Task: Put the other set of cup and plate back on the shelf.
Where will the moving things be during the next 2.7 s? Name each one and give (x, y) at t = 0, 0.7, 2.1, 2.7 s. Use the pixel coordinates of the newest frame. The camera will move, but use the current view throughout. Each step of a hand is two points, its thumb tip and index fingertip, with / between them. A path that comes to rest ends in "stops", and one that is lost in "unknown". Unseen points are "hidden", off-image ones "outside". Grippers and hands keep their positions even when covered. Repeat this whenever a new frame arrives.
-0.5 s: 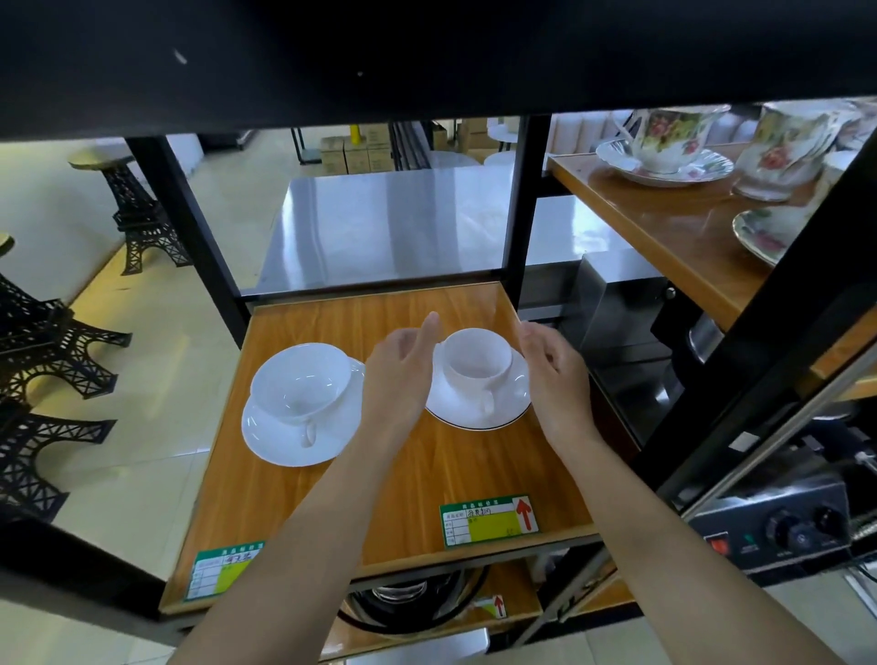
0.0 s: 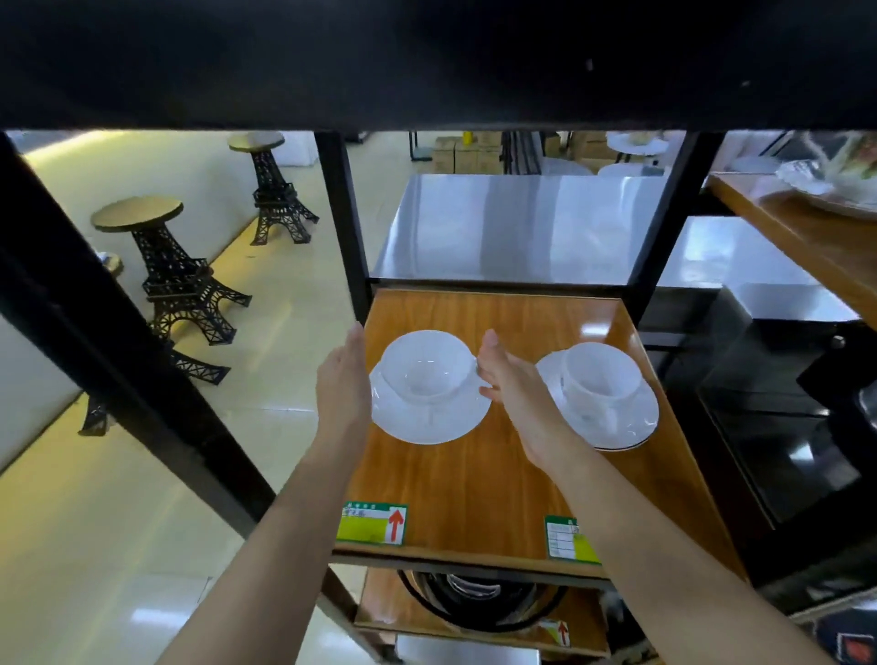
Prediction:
white saucer with thin dark rim: (603, 421) (603, 421) (582, 423) (590, 426)
left hand: (357, 324)/(373, 363) (368, 331)/(371, 336) (536, 412)/(528, 404) (542, 388)/(534, 396)
right hand: (484, 333)/(464, 345) (514, 335)/(510, 333) (635, 404)/(641, 394) (654, 400)/(660, 395)

